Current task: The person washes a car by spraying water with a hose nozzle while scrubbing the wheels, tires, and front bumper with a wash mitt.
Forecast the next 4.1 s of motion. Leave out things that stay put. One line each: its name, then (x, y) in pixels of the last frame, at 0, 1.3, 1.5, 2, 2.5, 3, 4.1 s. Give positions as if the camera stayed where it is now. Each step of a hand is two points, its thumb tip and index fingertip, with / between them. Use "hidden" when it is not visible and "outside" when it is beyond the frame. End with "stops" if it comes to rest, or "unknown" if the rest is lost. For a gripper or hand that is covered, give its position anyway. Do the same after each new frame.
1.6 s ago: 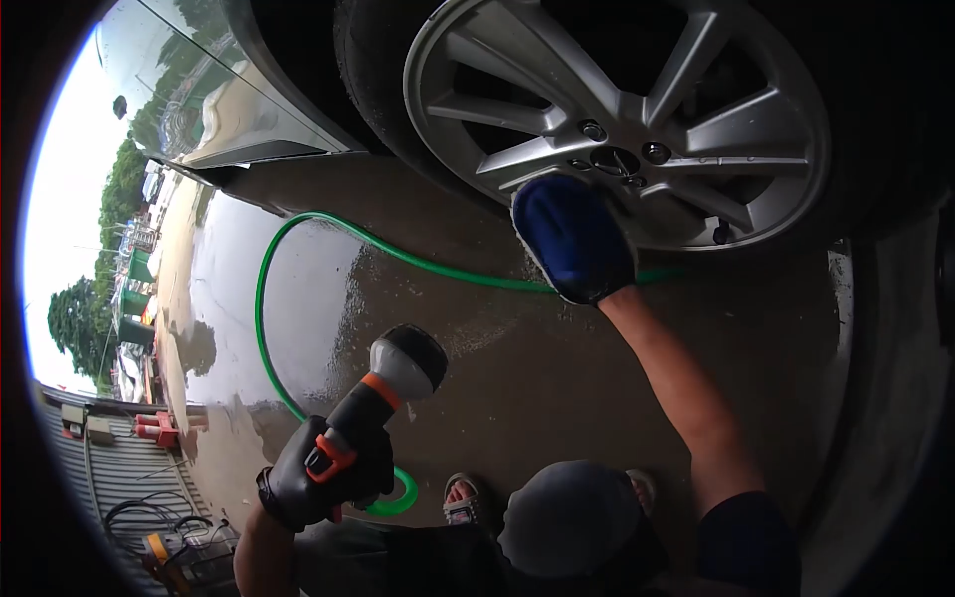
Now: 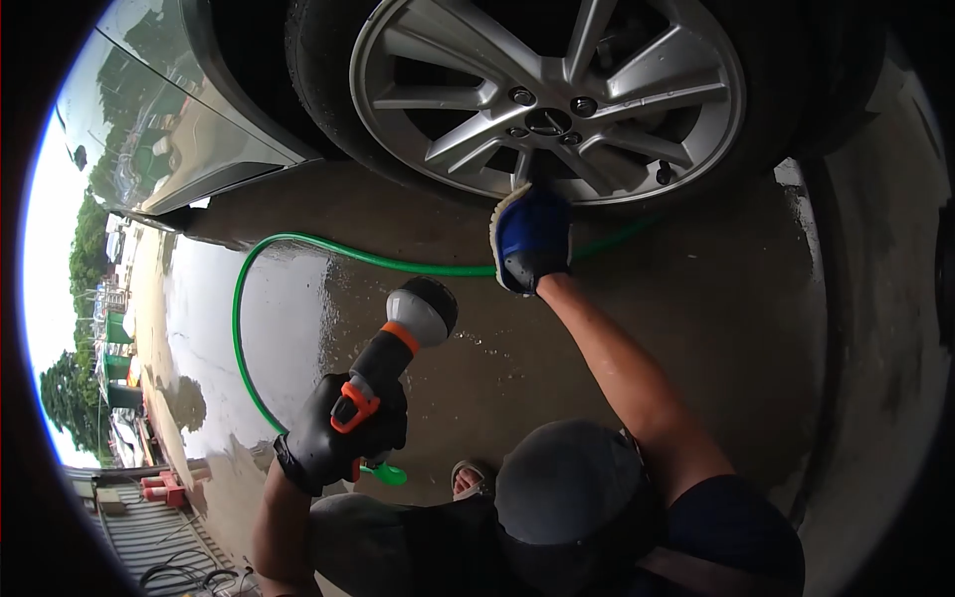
grey and orange hose spray nozzle: (388, 355) (428, 374) (418, 370) (417, 377) (412, 370) (443, 376) (431, 381)
blue and cream wash mitt: (531, 236) (604, 228) (602, 225) (590, 212) (619, 209) (634, 185) (625, 286)
left hand: (394, 431)/(393, 408) (425, 438)/(420, 428) (422, 437)/(418, 430) (420, 438)/(414, 427) (418, 434)/(411, 423) (443, 445)/(436, 431) (436, 455)/(428, 433)
right hand: (515, 216)/(518, 205) (578, 211)/(578, 199) (575, 214)/(571, 189) (582, 200)/(584, 192) (606, 180)/(613, 172) (601, 161)/(604, 144) (598, 277)/(610, 233)

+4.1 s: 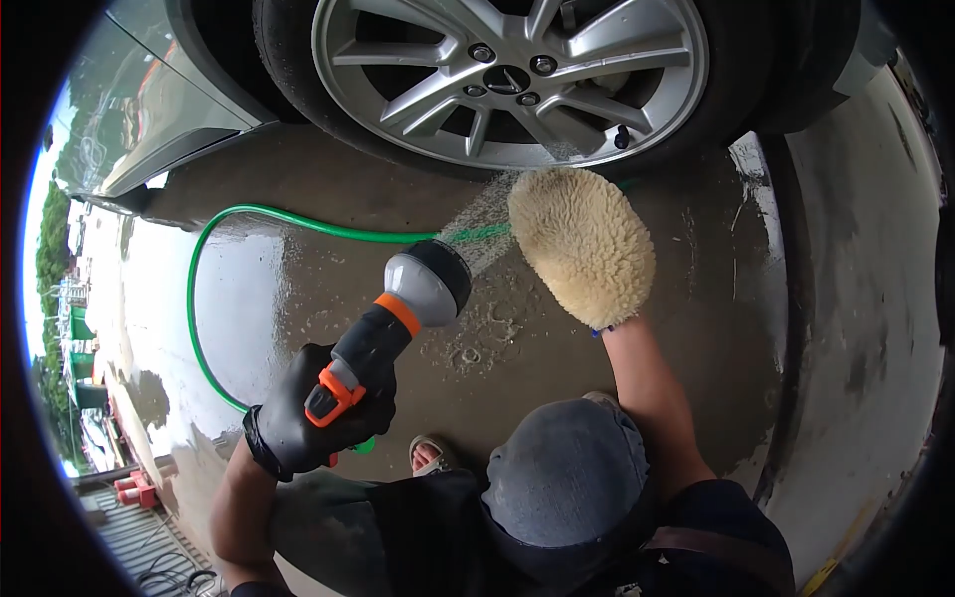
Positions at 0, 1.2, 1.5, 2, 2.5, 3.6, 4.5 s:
grey and orange hose spray nozzle: (379, 334) (270, 283) (213, 274) (247, 281) (282, 283) (299, 314) (281, 293)
blue and cream wash mitt: (582, 245) (554, 33) (483, 20) (446, 133) (395, 100) (565, 124) (497, 15)
left hand: (387, 417)/(378, 393) (320, 388)/(312, 362) (258, 362)/(261, 332) (269, 360)/(275, 331) (288, 353)/(288, 341) (317, 387)/(313, 372) (329, 380)/(309, 352)
right hand: (554, 235)/(567, 192) (519, 35)/outside (433, 11)/outside (394, 123)/(382, 99) (368, 109)/(351, 79) (512, 120)/(500, 100) (466, 8)/outside

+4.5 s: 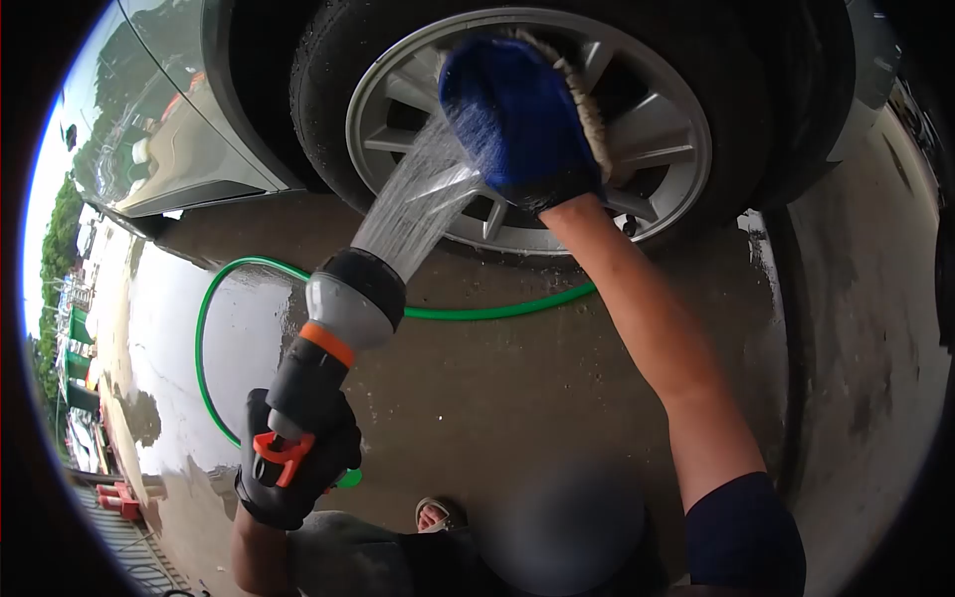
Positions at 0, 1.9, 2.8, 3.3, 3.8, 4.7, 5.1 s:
grey and orange hose spray nozzle: (316, 370) (401, 432) (408, 405) (382, 413) (379, 404) (347, 407) (338, 395)
blue and cream wash mitt: (522, 119) (541, 327) (568, 382) (615, 289) (565, 290) (451, 270) (643, 294)
left hand: (359, 450)/(342, 425) (386, 501)/(375, 482) (386, 445)/(369, 435) (369, 461)/(352, 451) (371, 457)/(356, 442) (345, 463)/(332, 453) (340, 452)/(324, 440)
right hand: (494, 109)/(497, 65) (528, 317)/(521, 279) (554, 364)/(549, 341) (590, 268)/(587, 251) (536, 278)/(533, 270) (420, 251)/(428, 244) (611, 271)/(609, 257)

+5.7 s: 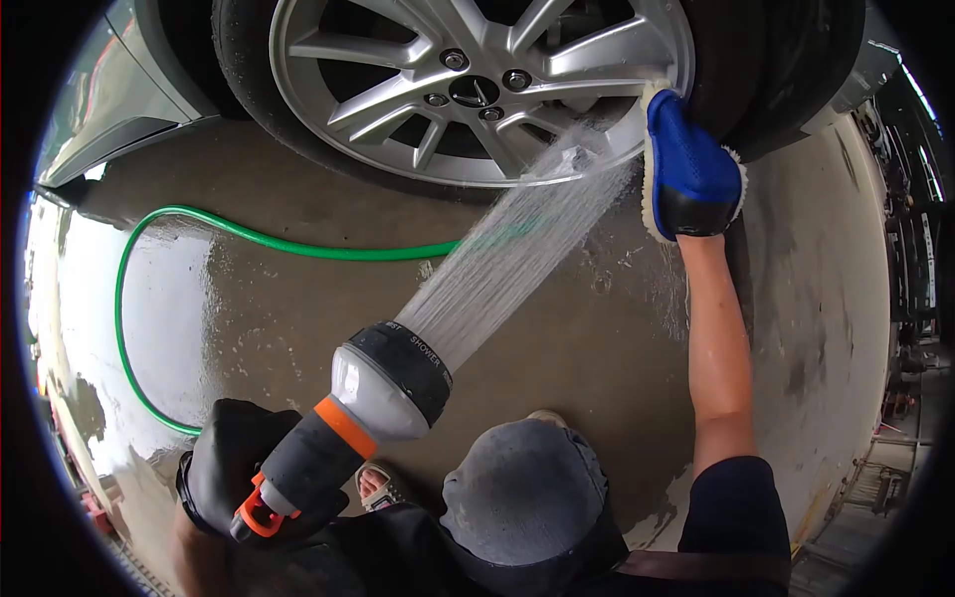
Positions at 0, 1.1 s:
grey and orange hose spray nozzle: (328, 445) (288, 401)
blue and cream wash mitt: (689, 169) (606, 215)
left hand: (334, 505)/(315, 462) (293, 473)/(280, 425)
right hand: (659, 139)/(659, 112) (583, 186)/(585, 173)

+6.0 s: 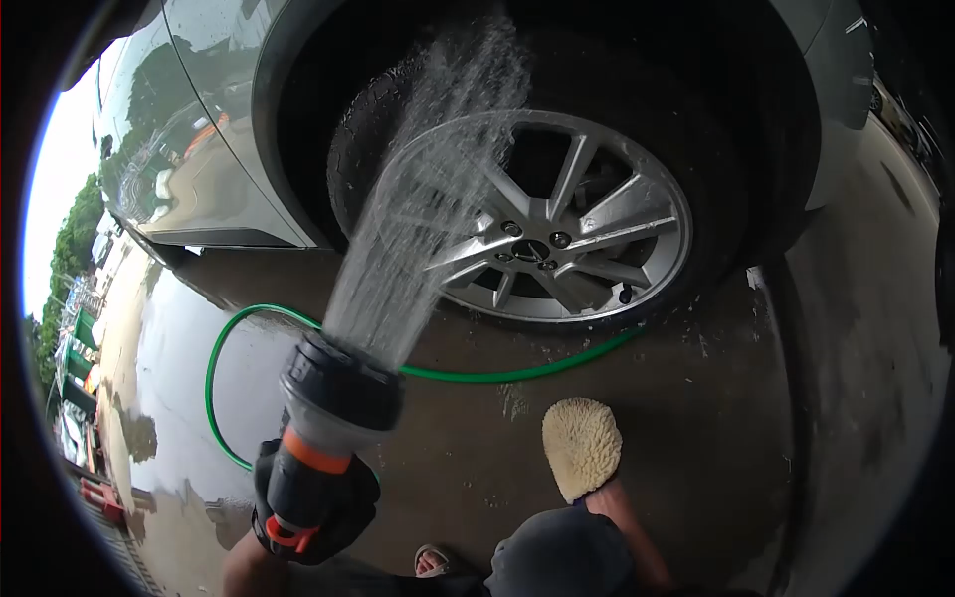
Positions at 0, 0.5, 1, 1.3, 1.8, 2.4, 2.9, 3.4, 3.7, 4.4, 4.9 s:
grey and orange hose spray nozzle: (315, 463) (255, 396) (449, 305) (644, 298) (680, 249) (688, 305) (257, 249) (235, 296) (268, 322) (249, 389) (217, 460)
blue and cream wash mitt: hidden hidden hidden (576, 448) (579, 463) (575, 457) (571, 452) (568, 453) (566, 450) (565, 393) (273, 140)
left hand: (382, 505)/(378, 472) (326, 446)/(303, 444) (467, 367)/(455, 324) (603, 374)/(611, 327) (654, 355)/(648, 314) (651, 399)/(645, 353) (272, 294)/(271, 279) (259, 337)/(256, 345) (275, 369)/(265, 369) (272, 451)/(264, 439) (245, 507)/(238, 494)

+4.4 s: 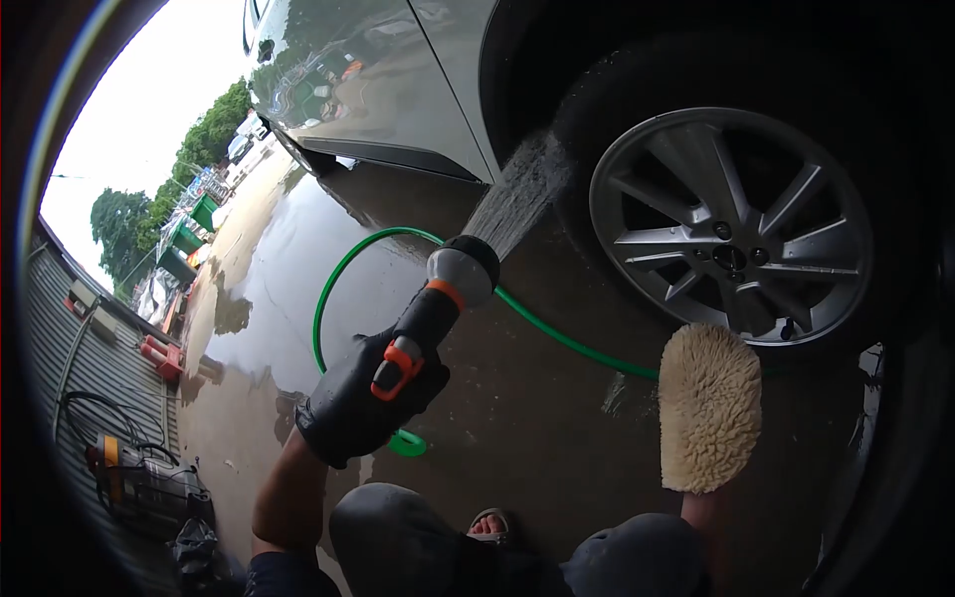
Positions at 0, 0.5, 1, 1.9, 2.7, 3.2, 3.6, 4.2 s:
grey and orange hose spray nozzle: (430, 313) (350, 375) (419, 356) (609, 550) (517, 487) (437, 462) (366, 383) (329, 347)
blue and cream wash mitt: (710, 407) (511, 68) (566, 278) (580, 276) hidden (940, 236) (558, 104) (795, 53)
left hand: (434, 385)/(425, 370) (365, 433)/(361, 416) (427, 405)/(420, 384) (563, 565)/(590, 533) (613, 505)/(631, 474) (547, 425)/(555, 392) (433, 437)/(440, 406) (370, 401)/(372, 380)
right hand: (709, 383)/(697, 362) (471, 63)/(506, 33) (588, 241)/(582, 222) (612, 233)/(594, 228) unknown

